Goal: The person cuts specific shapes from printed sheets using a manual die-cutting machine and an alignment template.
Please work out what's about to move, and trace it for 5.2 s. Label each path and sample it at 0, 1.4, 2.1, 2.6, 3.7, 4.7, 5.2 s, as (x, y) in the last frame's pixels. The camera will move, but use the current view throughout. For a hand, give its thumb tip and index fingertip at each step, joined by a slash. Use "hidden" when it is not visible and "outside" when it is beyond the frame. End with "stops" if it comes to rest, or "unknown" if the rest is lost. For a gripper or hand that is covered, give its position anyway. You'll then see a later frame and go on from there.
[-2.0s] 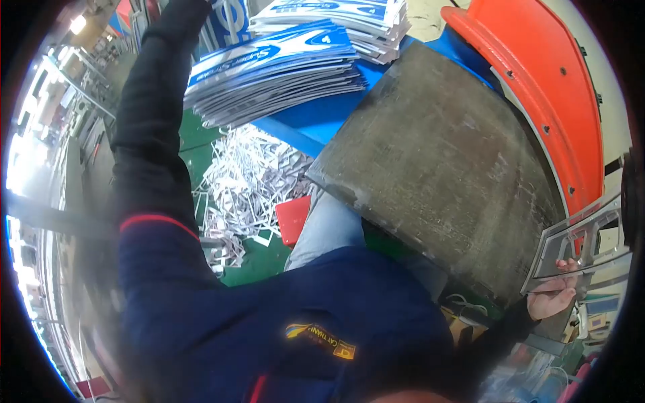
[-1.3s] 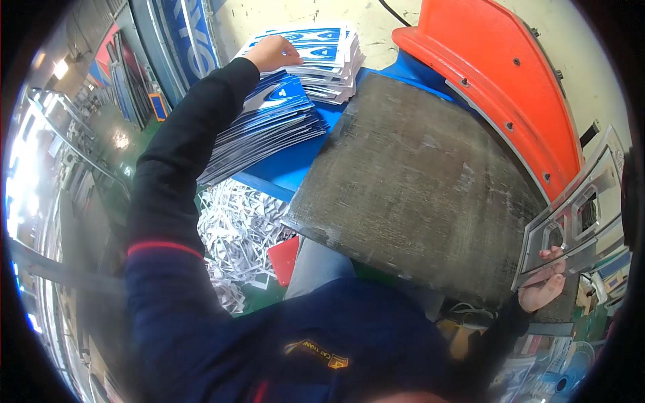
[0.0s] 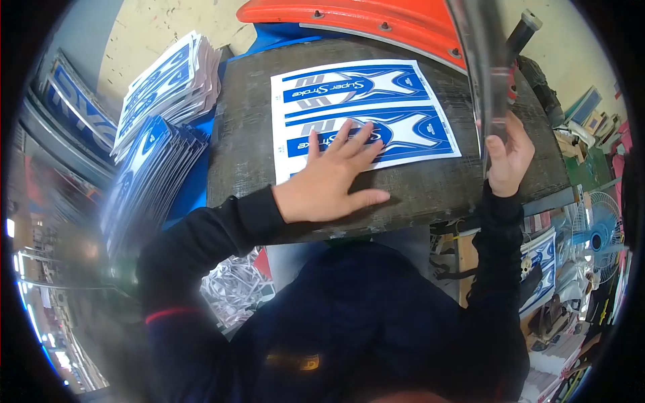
clear acrylic cutting die template: (484, 71) (331, 135) (371, 132) (385, 133) (394, 125) (354, 130) (350, 129)
right hand: (484, 137)/(488, 110) (391, 179)/(401, 139) (444, 173)/(452, 107) (441, 173)/(451, 110) (441, 174)/(450, 109) (446, 175)/(445, 114) (447, 174)/(446, 113)

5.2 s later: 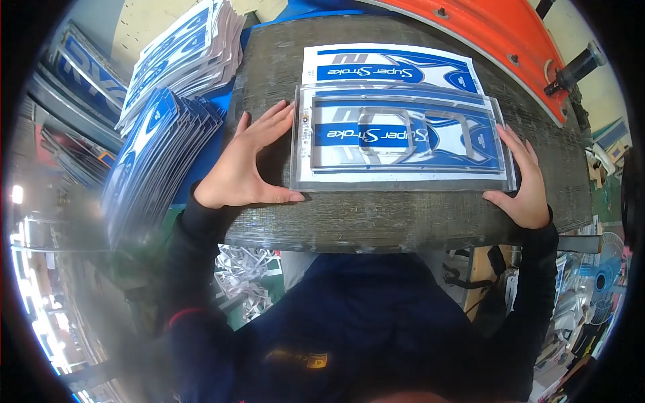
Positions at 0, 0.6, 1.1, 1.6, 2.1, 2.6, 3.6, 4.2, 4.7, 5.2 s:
clear acrylic cutting die template: (405, 139) (365, 156) stops
orange press swing arm with handles: (499, 38) outside outside (310, 16) (406, 64) (367, 64) (403, 64) (442, 34) outside outside
left hand: (298, 204)/(295, 110) (285, 151)/(277, 103) (281, 163)/(274, 87) (460, 212)/(516, 6) (213, 122)/(127, 23) (175, 104)/(114, 91) (186, 150)/(209, 64) (313, 199)/(280, 101) (311, 201)/(296, 115) (311, 201)/(305, 115)
right hand: (487, 195)/(500, 129) (578, 49)/(571, 45) (571, 53)/(572, 66) (567, 136)/(545, 73) unknown

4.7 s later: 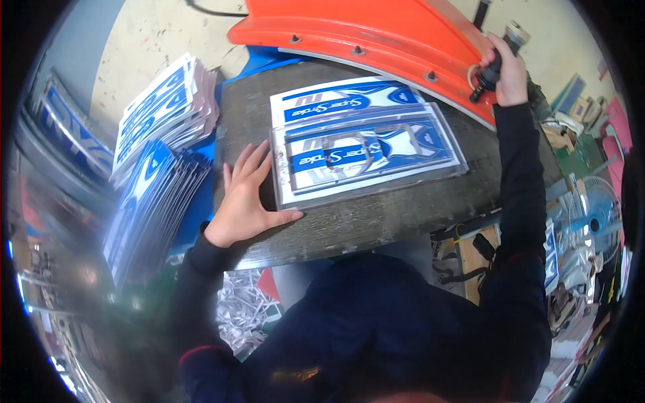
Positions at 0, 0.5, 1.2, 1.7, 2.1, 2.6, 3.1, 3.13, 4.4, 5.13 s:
clear acrylic cutting die template: (368, 154) (368, 154) (354, 134) (489, 82) (498, 96) (499, 98) (485, 90) (485, 89) (460, 74) (356, 128)
white-bordered printed sheet: (358, 126) (358, 126) (358, 126) (358, 126) (358, 126) (358, 126) (358, 126) (358, 126) (361, 138) (367, 168)
orange press swing arm with handles: (378, 30) (372, 16) (361, 26) stops
blue Super Stroke cut-out decal: hidden hidden (363, 153) (373, 158) (372, 157) (378, 163) (75, 269) (81, 280) (132, 198) (132, 198)
left hand: (296, 219)/(273, 152) (296, 219)/(280, 150) (291, 193)/(268, 127) (301, 170)/(298, 135) (315, 159)/(311, 136) (300, 169)/(304, 165) (89, 227)/(89, 220) (83, 236)/(83, 230) (295, 165)/(283, 125) (295, 196)/(269, 132)
right hand: (490, 34)/(490, 50) (485, 38)/(490, 41) (397, 183)/(405, 143) (513, 128)/(475, 113) (516, 146)/(474, 122) (518, 147)/(475, 121) (526, 150)/(483, 119) (527, 149)/(483, 119) (475, 168)/(470, 131) (386, 169)/(397, 132)

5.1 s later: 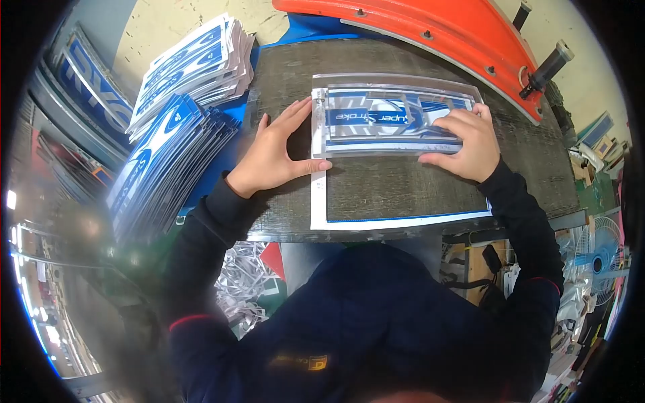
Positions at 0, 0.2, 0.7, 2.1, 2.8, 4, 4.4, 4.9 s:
clear acrylic cutting die template: (395, 115) (393, 115) (390, 118) (417, 123) (416, 124) (399, 118) stops
orange press swing arm with handles: (443, 28) (443, 28) (443, 28) (443, 28) (443, 28) (443, 28) (435, 18) (420, 10)
right hand: (424, 162)/(441, 127) (424, 163)/(437, 127) (420, 165)/(434, 129) (460, 165)/(478, 106) (460, 164)/(476, 109) (465, 163)/(474, 107) (551, 51)/(550, 56) (547, 54)/(543, 62)

